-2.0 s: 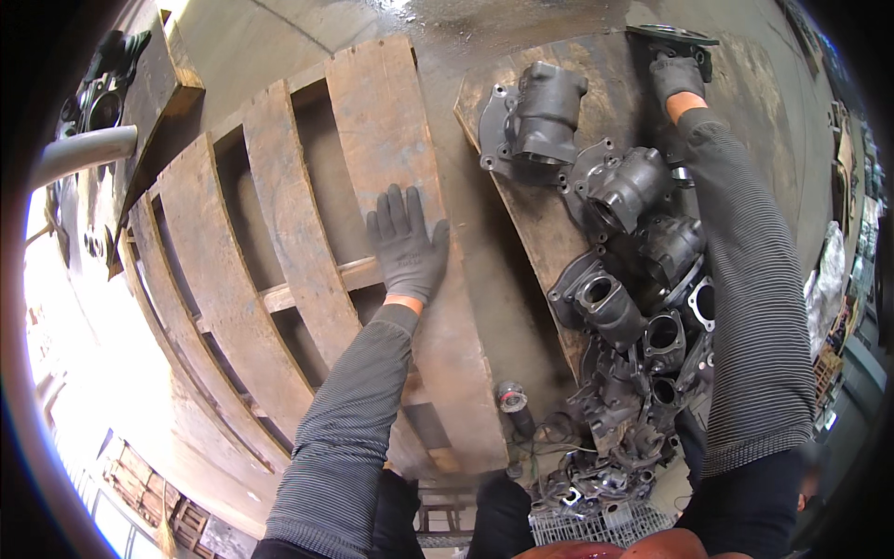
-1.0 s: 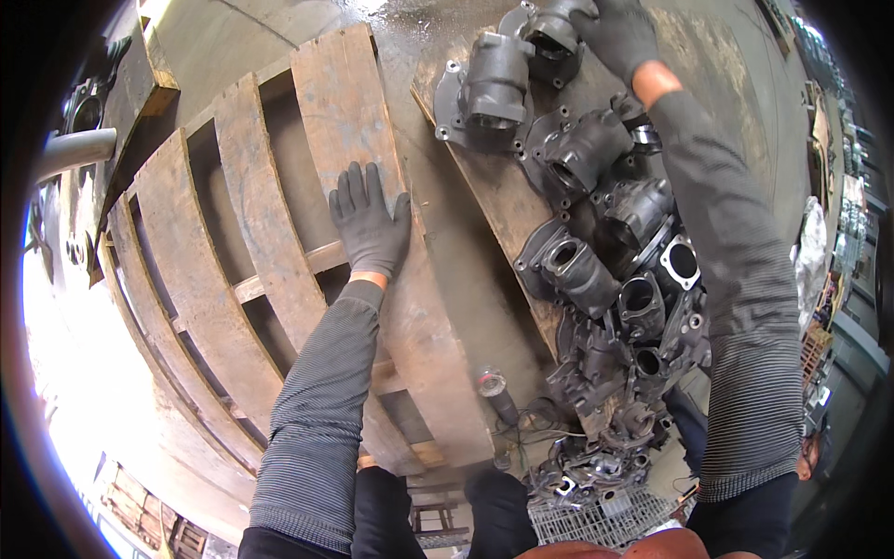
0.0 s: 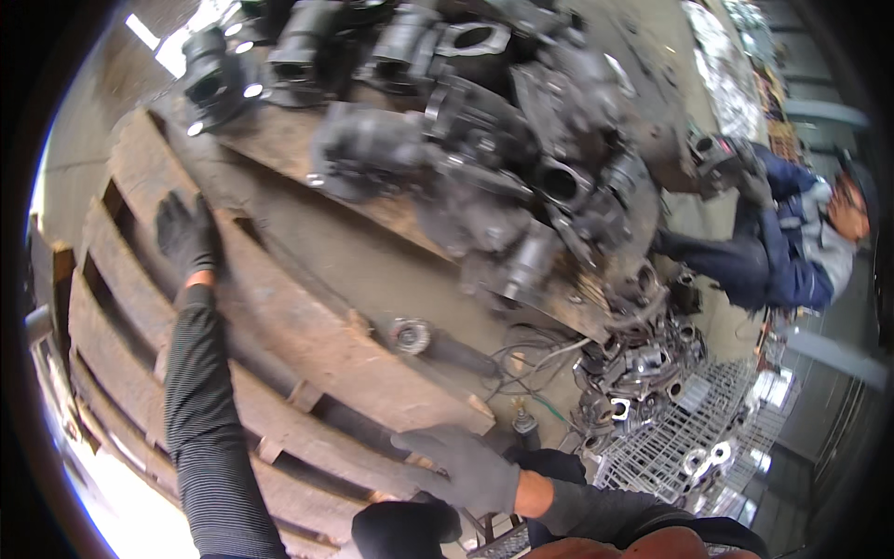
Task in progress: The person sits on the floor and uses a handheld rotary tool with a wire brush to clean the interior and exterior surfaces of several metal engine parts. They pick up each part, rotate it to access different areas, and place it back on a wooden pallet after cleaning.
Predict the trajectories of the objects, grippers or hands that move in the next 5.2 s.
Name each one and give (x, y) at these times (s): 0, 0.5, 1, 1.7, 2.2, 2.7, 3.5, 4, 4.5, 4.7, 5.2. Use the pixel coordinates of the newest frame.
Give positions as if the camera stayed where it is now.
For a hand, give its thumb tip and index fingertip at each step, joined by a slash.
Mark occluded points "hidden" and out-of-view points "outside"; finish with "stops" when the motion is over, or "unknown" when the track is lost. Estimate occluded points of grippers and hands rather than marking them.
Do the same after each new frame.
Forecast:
metal housing with shiny round flange: (631, 295) (631, 295) (625, 279) (445, 489) (421, 463) (429, 461) (439, 492) (433, 474) stops
left hand: (200, 198)/(171, 192) (256, 324)/(255, 300) (303, 529)/(297, 510) (441, 505)/(410, 487) (408, 456)/(394, 434) (405, 447)/(395, 431) (417, 494)/(415, 483) (413, 472)/(400, 458) (405, 469)/(408, 462) stops
right hand: (416, 476)/(403, 438) (533, 506)/(526, 489) (622, 263)/(627, 244) (454, 464)/(445, 455) (469, 440)/(463, 427) (456, 452)/(456, 447) (445, 472)/(451, 459) (446, 476)/(441, 458) (453, 446)/(461, 441) (452, 448)/(461, 446) (456, 449)/(463, 449)

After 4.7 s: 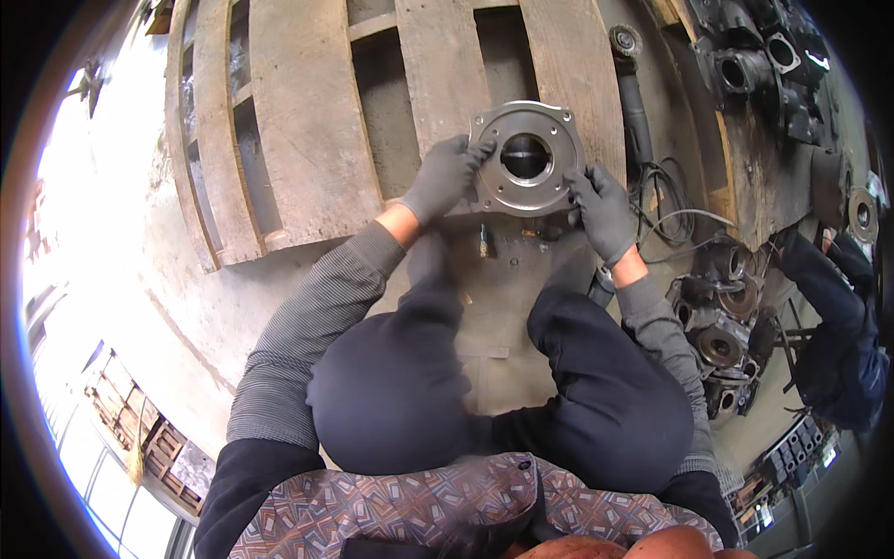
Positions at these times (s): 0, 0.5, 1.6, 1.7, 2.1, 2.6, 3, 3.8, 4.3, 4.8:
gray rotary tool with wire brush: (602, 285) (602, 285) (602, 285) (602, 285) (602, 285) (643, 265) (773, 303) (697, 206) (667, 188) (619, 162)
left hand: (493, 146)/(487, 164) (496, 146)/(492, 163) (459, 133)/(464, 160) (456, 132)/(464, 156) (384, 90)/(402, 104) (587, 215)/(598, 146) (783, 313)/(784, 255) (627, 157)/(662, 149) (596, 160)/(640, 147) (546, 156)/(603, 132)
right hand: (570, 174)/(573, 190) (577, 174)/(577, 190) (619, 117)/(638, 110) (620, 116)/(641, 109) (616, 282)/(628, 283) (622, 300)/(643, 288) (753, 355)/(812, 308) (731, 240)/(787, 193) (650, 198)/(711, 132) (590, 179)/(642, 108)

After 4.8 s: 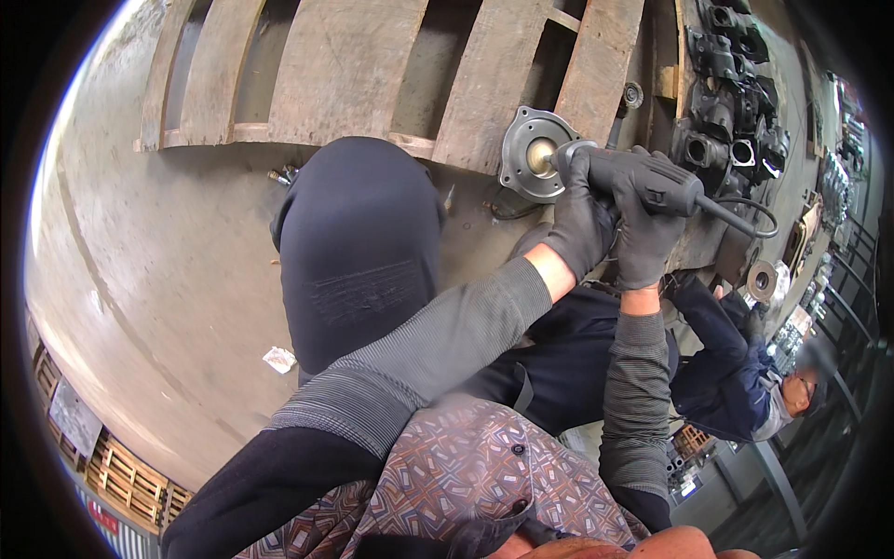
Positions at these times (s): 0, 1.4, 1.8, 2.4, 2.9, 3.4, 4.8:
left hand: (573, 150)/(612, 152) (576, 151)/(613, 149) (585, 153)/(619, 154) (581, 154)/(616, 156) (590, 156)/(628, 160) (580, 152)/(614, 153) (575, 148)/(610, 157)
right hand: (616, 178)/(658, 152) (618, 175)/(662, 148) (628, 175)/(668, 148) (626, 179)/(665, 150) (633, 181)/(677, 153) (622, 174)/(663, 147) (619, 174)/(657, 148)

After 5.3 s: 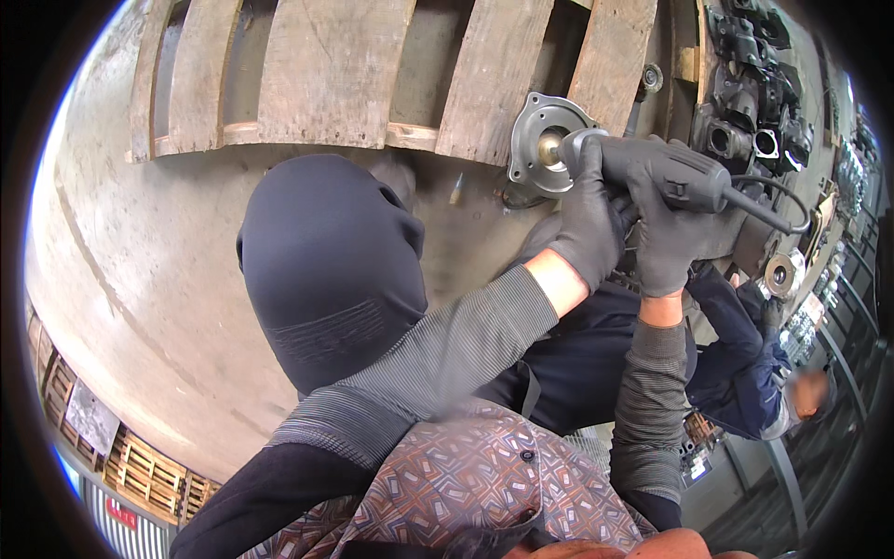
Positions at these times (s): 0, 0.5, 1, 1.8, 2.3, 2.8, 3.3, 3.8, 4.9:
gray rotary tool with wire brush: (648, 169) (655, 167) (664, 160) (664, 161) (671, 165) (665, 159) (650, 153) (649, 157) (658, 169)
left hand: (591, 141)/(630, 150) (589, 136)/(629, 148) (607, 131)/(633, 148) (620, 134)/(644, 149) (620, 136)/(649, 154) (606, 130)/(643, 143) (592, 130)/(628, 136) (590, 133)/(628, 139) (604, 141)/(640, 155)
right hand: (639, 173)/(685, 146) (636, 171)/(682, 142) (654, 166)/(688, 147) (667, 166)/(697, 149) (670, 171)/(700, 150) (657, 159)/(692, 134) (641, 156)/(686, 127) (640, 161)/(682, 131) (654, 168)/(693, 143)

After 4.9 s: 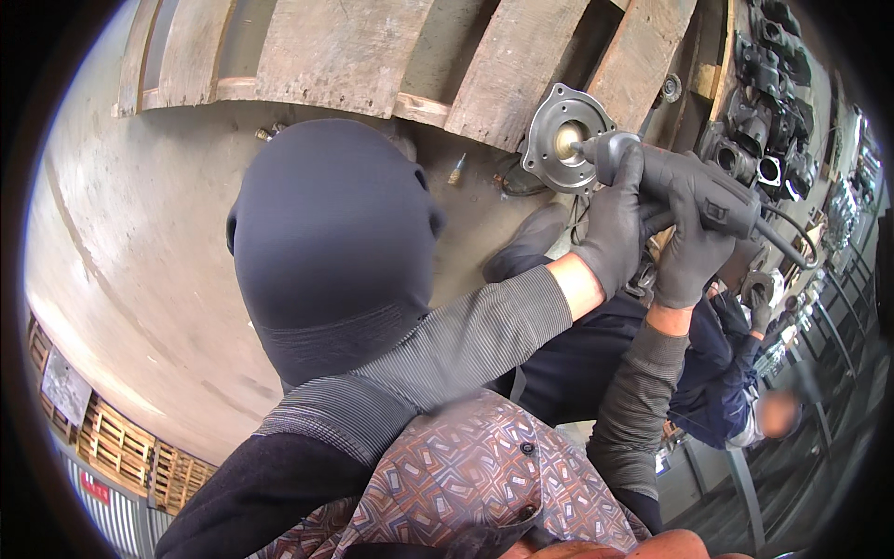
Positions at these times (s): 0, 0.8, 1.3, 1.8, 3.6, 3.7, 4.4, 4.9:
gray rotary tool with wire brush: (676, 183) (682, 181) (679, 176) (678, 177) (672, 173) (671, 171) (682, 183) (644, 162)
left hand: (627, 147)/(656, 164) (637, 148)/(662, 163) (633, 146)/(659, 161) (620, 142)/(654, 159) (612, 139)/(649, 152) (613, 141)/(651, 154) (618, 148)/(654, 162) (589, 139)/(627, 153)
right hand: (674, 183)/(715, 165) (683, 184)/(715, 168) (679, 181)/(715, 167) (669, 176)/(710, 156) (661, 174)/(699, 150) (662, 174)/(699, 150) (666, 184)/(703, 159) (635, 167)/(659, 147)

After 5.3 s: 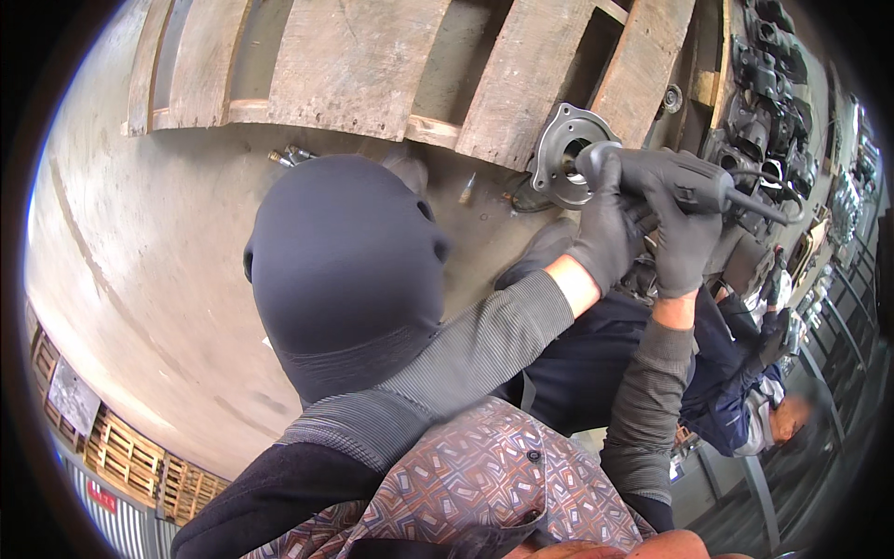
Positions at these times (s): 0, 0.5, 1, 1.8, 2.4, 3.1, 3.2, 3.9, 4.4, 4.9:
gray rotary tool with wire brush: (657, 176) (668, 182) (666, 182) (654, 176) (703, 244) (709, 292) (710, 295) (717, 284) (705, 260) (758, 299)
left hand: (603, 152)/(640, 170) (613, 155)/(650, 172) (606, 153)/(645, 170) (602, 149)/(637, 164) (672, 203)/(701, 220) (699, 248)/(710, 269) (701, 253)/(709, 273) (699, 240)/(712, 267) (680, 217)/(697, 245) (559, 180)/(565, 161)
right hand: (655, 179)/(685, 157) (659, 186)/(695, 158) (657, 188)/(692, 160) (653, 184)/(686, 161) (702, 258)/(735, 237) (712, 332)/(738, 326) (712, 332)/(739, 327) (714, 296)/(740, 279) (709, 279)/(742, 263) (755, 328)/(775, 312)

